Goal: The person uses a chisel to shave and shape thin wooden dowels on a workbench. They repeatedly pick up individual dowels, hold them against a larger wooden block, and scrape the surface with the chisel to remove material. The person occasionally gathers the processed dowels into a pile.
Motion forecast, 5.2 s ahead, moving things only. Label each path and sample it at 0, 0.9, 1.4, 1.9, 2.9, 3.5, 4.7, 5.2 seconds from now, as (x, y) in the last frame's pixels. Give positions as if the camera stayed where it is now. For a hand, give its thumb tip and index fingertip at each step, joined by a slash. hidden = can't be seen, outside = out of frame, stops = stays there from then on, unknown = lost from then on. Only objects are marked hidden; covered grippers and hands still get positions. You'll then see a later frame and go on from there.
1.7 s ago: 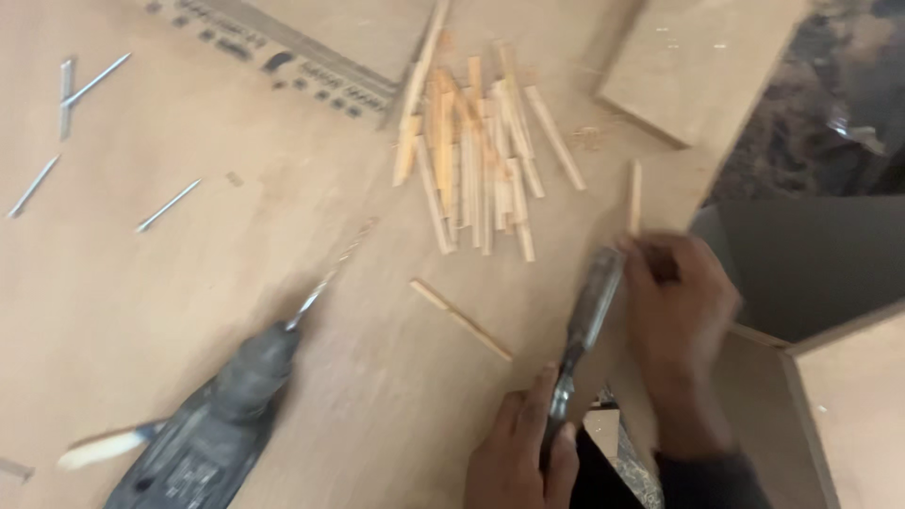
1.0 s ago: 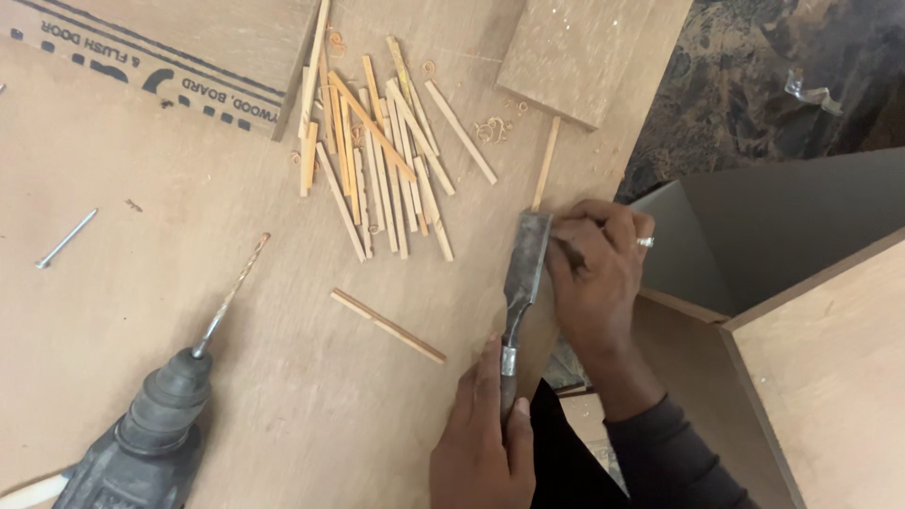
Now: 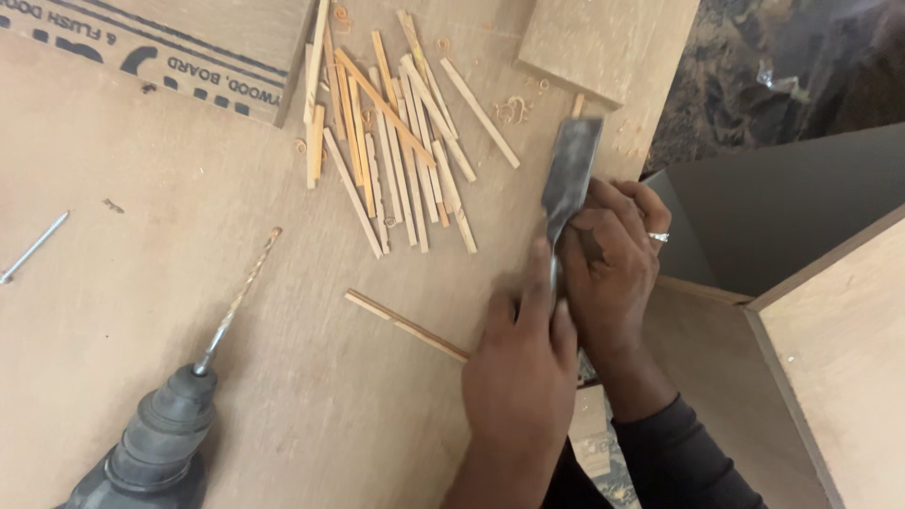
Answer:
wood chisel: (553, 250) (548, 260) (522, 250) (523, 305) (522, 323) (525, 272) (538, 252) (553, 229)
thin wooden dowel: (570, 139) (571, 131) (571, 148) (580, 154) (574, 151) (575, 138) (582, 116) (575, 148)
thin wooden dowel: (407, 327) (407, 327) (407, 327) (407, 327) (407, 327) (422, 301) (463, 308) (463, 308)
left hand: (564, 310)/(537, 244) (559, 317)/(530, 242) (534, 306)/(506, 242) (532, 366)/(504, 295) (526, 385)/(505, 313) (530, 335)/(518, 266) (546, 302)/(536, 229) (560, 280)/(543, 203)
right hand: (569, 229)/(572, 223) (566, 228)/(573, 223) (559, 229)/(556, 205) (560, 228)/(560, 209) (565, 226)/(574, 226) (561, 229)/(572, 219) (557, 231)/(567, 224) (557, 229)/(565, 216)

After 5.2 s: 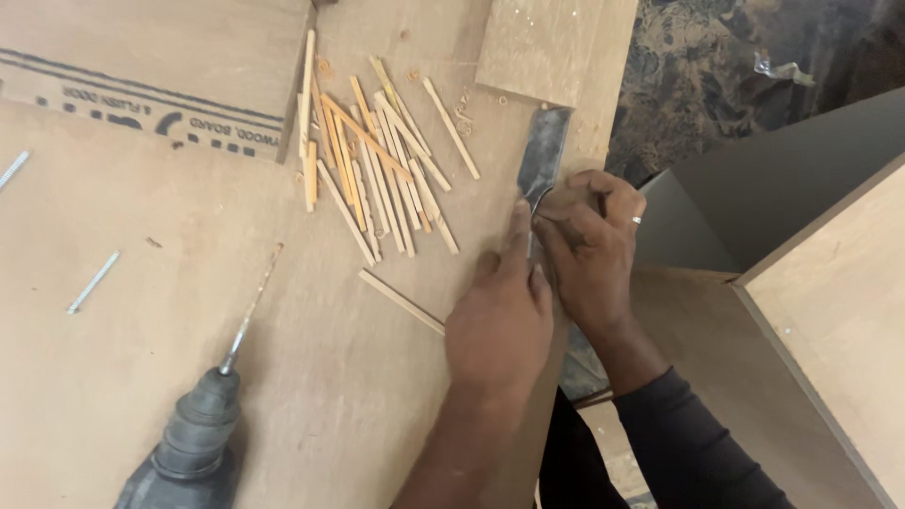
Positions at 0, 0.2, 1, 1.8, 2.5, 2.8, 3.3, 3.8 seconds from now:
wood chisel: (527, 223) (506, 261) (504, 306) (514, 253) (529, 228) (531, 214) (498, 250) (501, 303)
thin wooden dowel: (542, 149) (541, 160) (543, 157) (545, 135) (564, 113) (557, 129) (544, 157) (541, 151)
left hand: (540, 270)/(516, 201) (515, 309)/(489, 245) (508, 361)/(495, 289) (527, 295)/(514, 227) (534, 273)/(522, 202) (539, 267)/(529, 198) (509, 306)/(490, 239) (508, 357)/(491, 277)
right hand: (538, 225)/(542, 212) (538, 229)/(534, 211) (544, 226)/(548, 215) (539, 223)/(548, 225) (538, 219)/(552, 220) (539, 219)/(548, 212) (521, 223)/(531, 193) (540, 221)/(542, 210)

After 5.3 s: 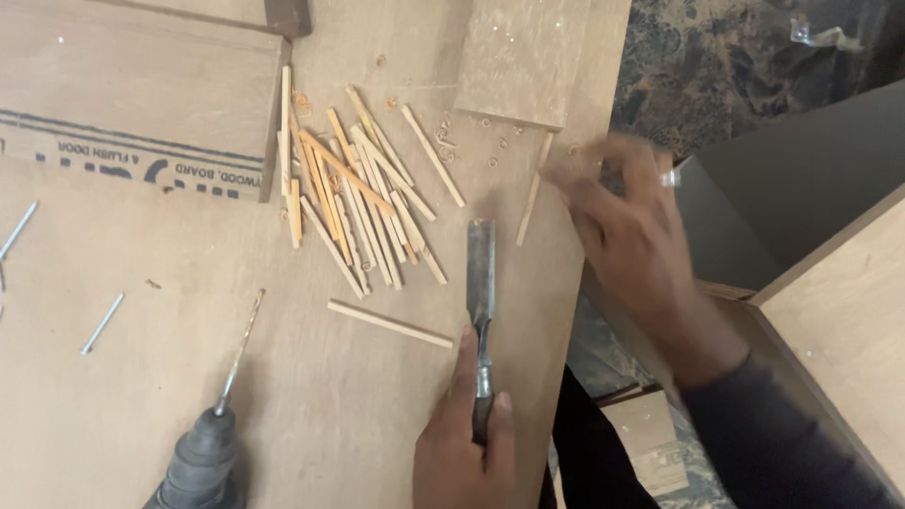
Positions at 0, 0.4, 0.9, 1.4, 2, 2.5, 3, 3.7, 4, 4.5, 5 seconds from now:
wood chisel: (482, 353) (491, 351) (514, 320) (513, 309) (506, 317) (515, 303) (517, 296) (515, 237) (508, 292) (526, 292) (537, 242)
thin wooden dowel: (534, 188) (551, 202) (530, 171) (525, 163) (523, 166) (531, 165) (528, 161) (526, 160) (526, 159) (532, 161) (523, 222)
left hand: (502, 400)/(467, 326) (510, 402)/(475, 324) (530, 385)/(500, 301) (531, 369)/(506, 297) (524, 375)/(499, 304) (533, 360)/(510, 289) (538, 342)/(513, 274) (539, 291)/(513, 223) (522, 347)/(496, 279) (544, 349)/(522, 280) (570, 292)/(530, 220)
right hand: (568, 205)/(553, 182) (557, 225)/(568, 223) (541, 246)/(547, 233) (541, 242)/(538, 229) (539, 241)/(538, 230) (532, 247)/(536, 238) (533, 239)/(534, 231) (533, 242)/(536, 220) (531, 246)/(529, 226) (536, 249)/(544, 243) (538, 240)/(548, 237)

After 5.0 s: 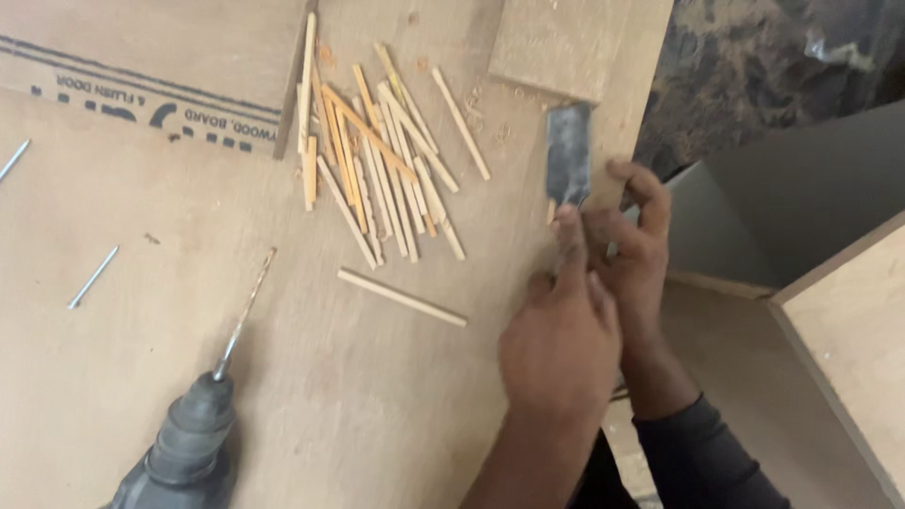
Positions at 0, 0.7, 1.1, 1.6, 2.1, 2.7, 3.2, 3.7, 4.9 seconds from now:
wood chisel: (568, 228) (556, 216) (554, 223) (536, 289) (556, 244) (495, 379) (467, 395) (473, 414) (476, 404)
thin wooden dowel: (552, 206) hidden hidden (561, 141) (563, 115) (551, 167) outside hidden hidden
left hand: (599, 281)/(563, 204) (583, 280)/(553, 201) (570, 272)/(546, 200) (549, 341)/(525, 269) (582, 287)/(553, 206) (515, 416)/(483, 375) (473, 417)/(456, 380) (457, 400)/(453, 376) (481, 428)/(456, 386)
right hand: (565, 226)/(577, 224) (561, 231)/(571, 226) (559, 233)/(568, 222) (561, 229)/(565, 213) (566, 225)/(571, 226) (553, 208)/(576, 189) outside outside outside

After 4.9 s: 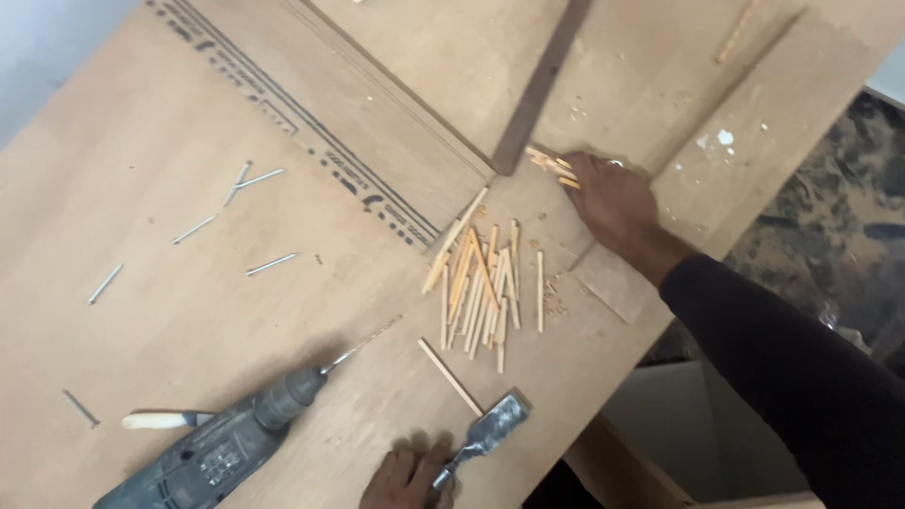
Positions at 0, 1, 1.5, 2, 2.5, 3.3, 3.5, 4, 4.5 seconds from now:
wood chisel: (454, 464) (393, 443) (401, 447) stops
thin wooden dowel: (451, 376) (451, 376) (457, 341) hidden hidden hidden hidden hidden hidden
large bunch of wooden dowels: (479, 284) (479, 284) (479, 284) (491, 277) (499, 273) (503, 272) (507, 268) (437, 71) (440, 74)
left hand: (446, 483)/(446, 443) (407, 452)/(377, 428) (469, 356)/(456, 359) (479, 256)/(467, 240) (556, 290)/(465, 252) (524, 297)/(488, 271) (527, 290)/(494, 273) (461, 51)/(420, 53) (542, 278)/(521, 250)
right hand: (567, 188)/(569, 167) (568, 182)/(573, 164) (572, 182)/(579, 162) (574, 180)/(583, 162) (571, 182)/(579, 165) (572, 184)/(580, 165) (572, 186)/(578, 168) (572, 187)/(576, 170) (575, 168)/(585, 145)

